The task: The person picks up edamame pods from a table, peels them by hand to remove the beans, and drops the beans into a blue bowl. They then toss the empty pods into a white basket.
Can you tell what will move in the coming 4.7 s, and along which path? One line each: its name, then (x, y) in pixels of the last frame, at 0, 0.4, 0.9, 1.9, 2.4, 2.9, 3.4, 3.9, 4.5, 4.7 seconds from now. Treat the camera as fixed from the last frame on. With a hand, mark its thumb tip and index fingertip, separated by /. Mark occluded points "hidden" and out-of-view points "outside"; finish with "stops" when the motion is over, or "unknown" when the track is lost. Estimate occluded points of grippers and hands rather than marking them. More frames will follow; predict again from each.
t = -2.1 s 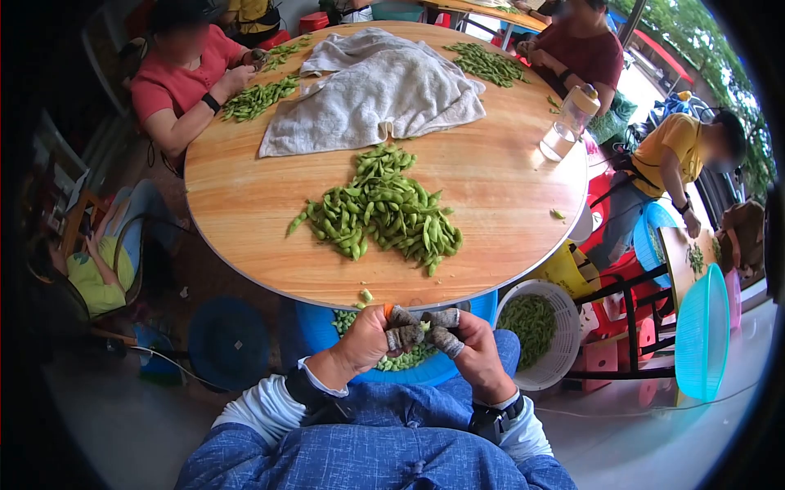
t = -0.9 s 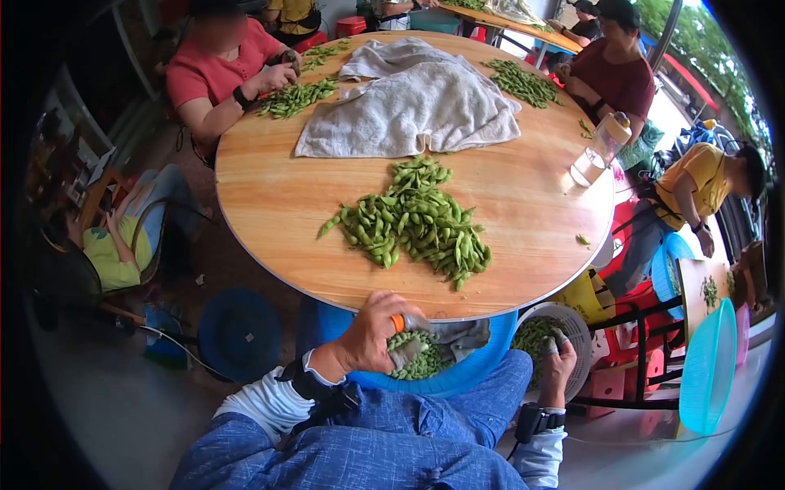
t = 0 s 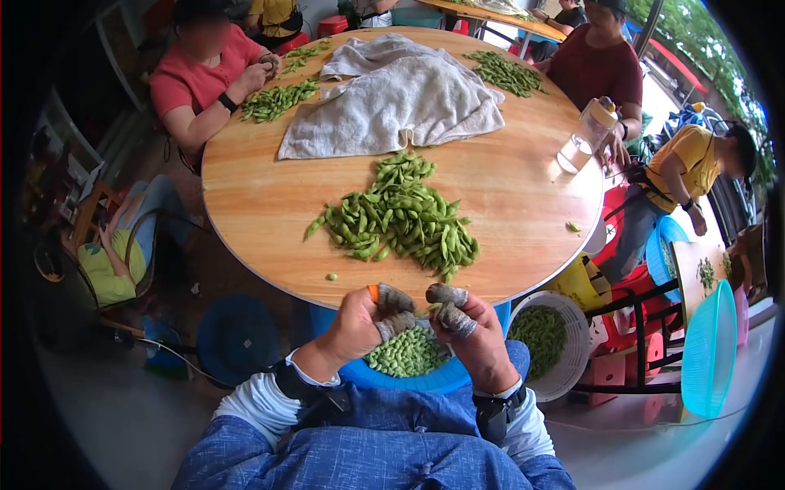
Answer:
green edamame pod: (426, 309) (426, 312) (432, 333) (430, 336) (430, 329) (437, 331) (432, 336) (426, 336) (426, 315) (427, 319)
left hand: (408, 318)/(411, 304) (423, 321)/(431, 312) (412, 343)/(422, 333) (425, 346)/(425, 330) (420, 323)/(429, 330) (436, 335)/(433, 326) (420, 348)/(424, 339) (428, 346)/(436, 339) (427, 320)/(431, 311) (427, 324)/(429, 313)
right hand: (448, 312)/(436, 292) (456, 323)/(451, 302) (450, 338)/(440, 326) (448, 339)/(438, 328) (442, 345)/(435, 332) (451, 342)/(443, 329) (448, 344)/(442, 333) (443, 341)/(437, 327) (441, 334)/(441, 318) (442, 334)/(442, 318)

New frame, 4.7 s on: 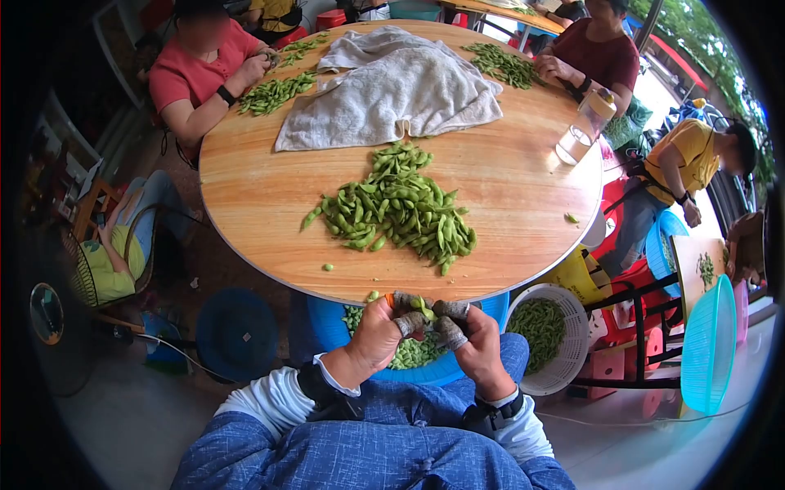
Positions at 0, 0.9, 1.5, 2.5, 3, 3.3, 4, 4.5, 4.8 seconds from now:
green edamame pod: (423, 309) (422, 318) (427, 326) (524, 298) hidden hidden hidden hidden hidden
green edamame pod: hidden hidden hidden hidden hidden hidden (413, 310) (424, 307) (432, 319)
left hand: (423, 314)/(424, 303) (429, 331)/(431, 316) (420, 339)/(434, 321) (323, 261)/(329, 251) (387, 279)/(383, 263) (374, 260)/(371, 255) (410, 323)/(420, 312) (409, 315)/(417, 322) (431, 325)/(433, 325)
right hand: (439, 324)/(439, 308) (442, 325)/(437, 318) (450, 339)/(442, 322) (536, 307)/(535, 299) (552, 327)/(553, 320) (513, 324)/(507, 316) (433, 306)/(422, 294) (447, 315)/(443, 297) (446, 329)/(436, 318)

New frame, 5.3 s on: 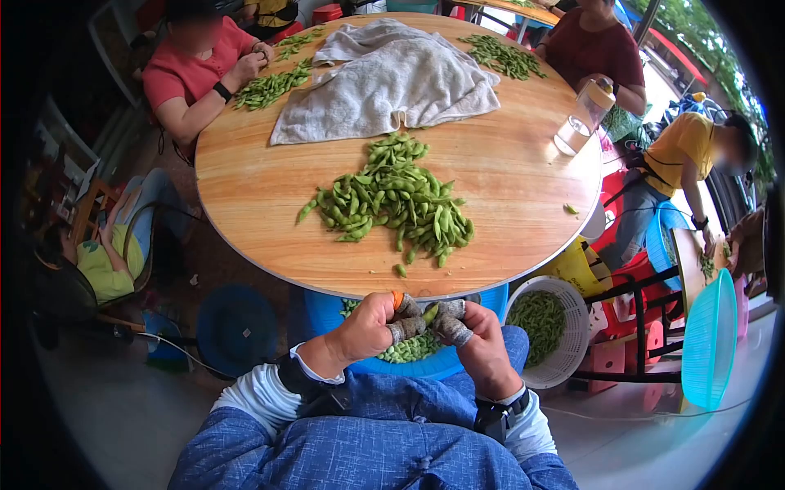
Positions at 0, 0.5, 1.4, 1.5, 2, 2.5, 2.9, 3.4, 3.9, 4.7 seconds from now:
green edamame pod: (429, 315) (424, 310) (491, 314) (528, 310) hidden hidden hidden hidden hidden hidden
short green edamame pod: (401, 269) (401, 269) (401, 269) (401, 269) (427, 305) (430, 325) (428, 326) (433, 323) (419, 329) (420, 326)
left hand: (429, 322)/(426, 327) (411, 325)/(414, 303) (397, 311)/(402, 301) (394, 280)/(395, 266) (426, 305)/(423, 308) (427, 328)/(427, 328) (428, 327)/(427, 330) (429, 332)/(436, 321) (414, 327)/(418, 328) (418, 324)/(423, 321)
right hand: (441, 323)/(431, 312) (432, 313)/(426, 304) (499, 316)/(499, 307) (532, 319)/(534, 307) (447, 316)/(438, 304) (445, 330)/(434, 319) (438, 329)/(430, 314) (442, 328)/(436, 313) (435, 337)/(428, 325) (430, 332)/(426, 320)

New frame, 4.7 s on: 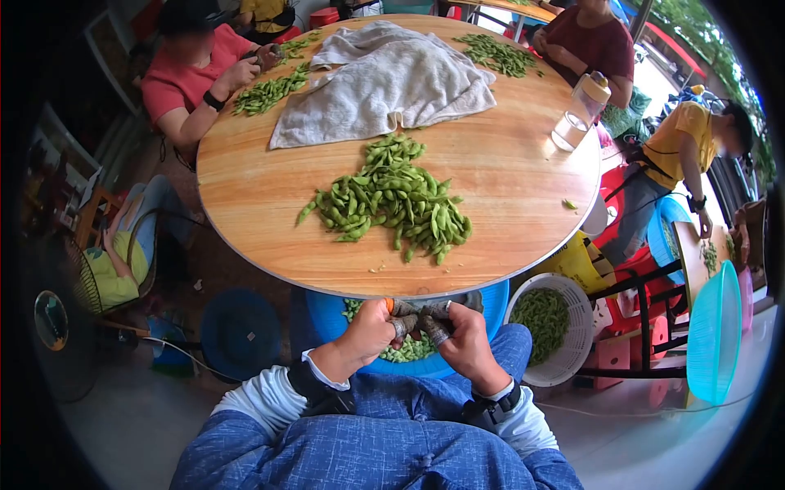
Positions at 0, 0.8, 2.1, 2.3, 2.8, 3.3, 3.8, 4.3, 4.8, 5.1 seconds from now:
green edamame pod: hidden hidden (436, 321) (435, 312) (432, 315) (414, 320) hidden hidden hidden hidden
green edamame pod: hidden hidden hidden hidden hidden hidden hidden (407, 288) (424, 316) (426, 314)
left hand: (416, 322)/(422, 318) (409, 266)/(400, 252) (427, 328)/(430, 329) (437, 329)/(431, 325) (423, 324)/(427, 324) (415, 337)/(422, 336) (398, 238)/(386, 230) (397, 284)/(396, 293) (412, 312)/(409, 321) (428, 325)/(420, 318)
right hand: (429, 329)/(425, 318) (545, 307)/(540, 307) (449, 327)/(438, 320) (444, 319)/(436, 313) (441, 327)/(434, 314) (431, 329)/(432, 321) (537, 313)/(535, 306) (436, 307)/(426, 295) (438, 319)/(426, 310) (437, 316)/(428, 305)

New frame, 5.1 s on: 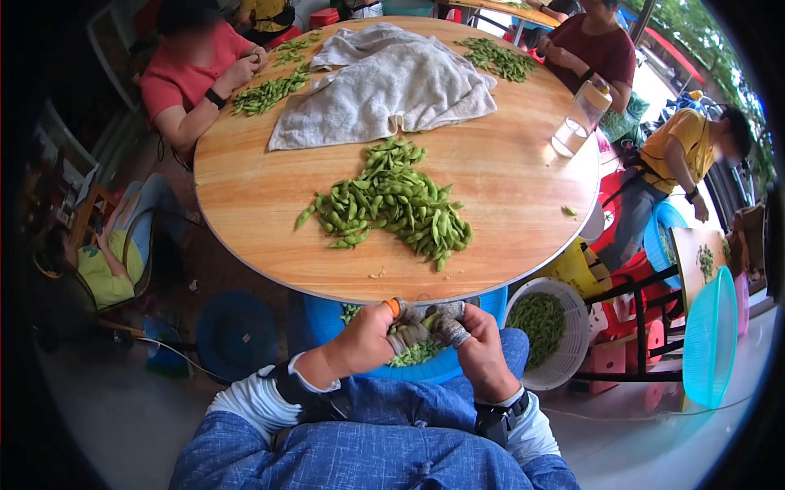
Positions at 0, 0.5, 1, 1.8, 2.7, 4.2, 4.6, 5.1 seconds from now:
green edamame pod: (428, 321) (426, 324) (427, 324) (428, 316) (417, 315) (411, 329) (527, 303) hidden
left hand: (430, 333)/(422, 325) (409, 326)/(416, 337) (426, 343)/(436, 323) (395, 345)/(401, 325) (417, 330)/(424, 325) (406, 322)/(416, 318) (417, 346)/(419, 333) (412, 240)/(407, 231)
right hand: (439, 323)/(430, 312) (441, 329)/(427, 316) (441, 323)/(431, 314) (432, 327)/(426, 315) (425, 327)/(421, 315) (430, 347)/(434, 341) (533, 308)/(532, 305) (543, 317)/(539, 313)

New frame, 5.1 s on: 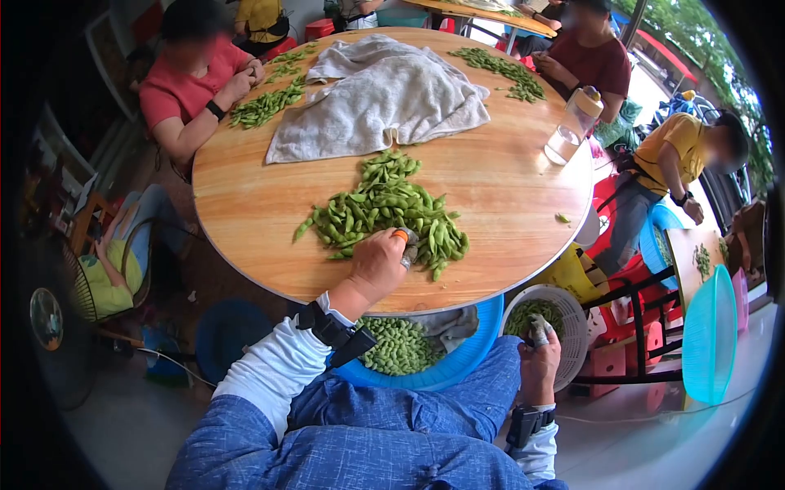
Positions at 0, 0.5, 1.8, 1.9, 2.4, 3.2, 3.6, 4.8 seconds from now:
green edamame pod: hidden (429, 292) (434, 318) (434, 318) (434, 322) (427, 327) (428, 322) hidden
left hand: (408, 251)/(403, 242) (412, 302)/(412, 292) (421, 335)/(425, 321) (419, 336)/(420, 323) (411, 340)/(423, 319) (434, 336)/(443, 326) (424, 335)/(418, 322) (410, 337)/(416, 318)
right hand: (539, 323)/(535, 319) (447, 296)/(436, 284) (444, 330)/(435, 318) (443, 330)/(434, 318) (438, 331)/(434, 321) (444, 328)/(435, 318) (439, 333)/(432, 323) (436, 340)/(429, 325)

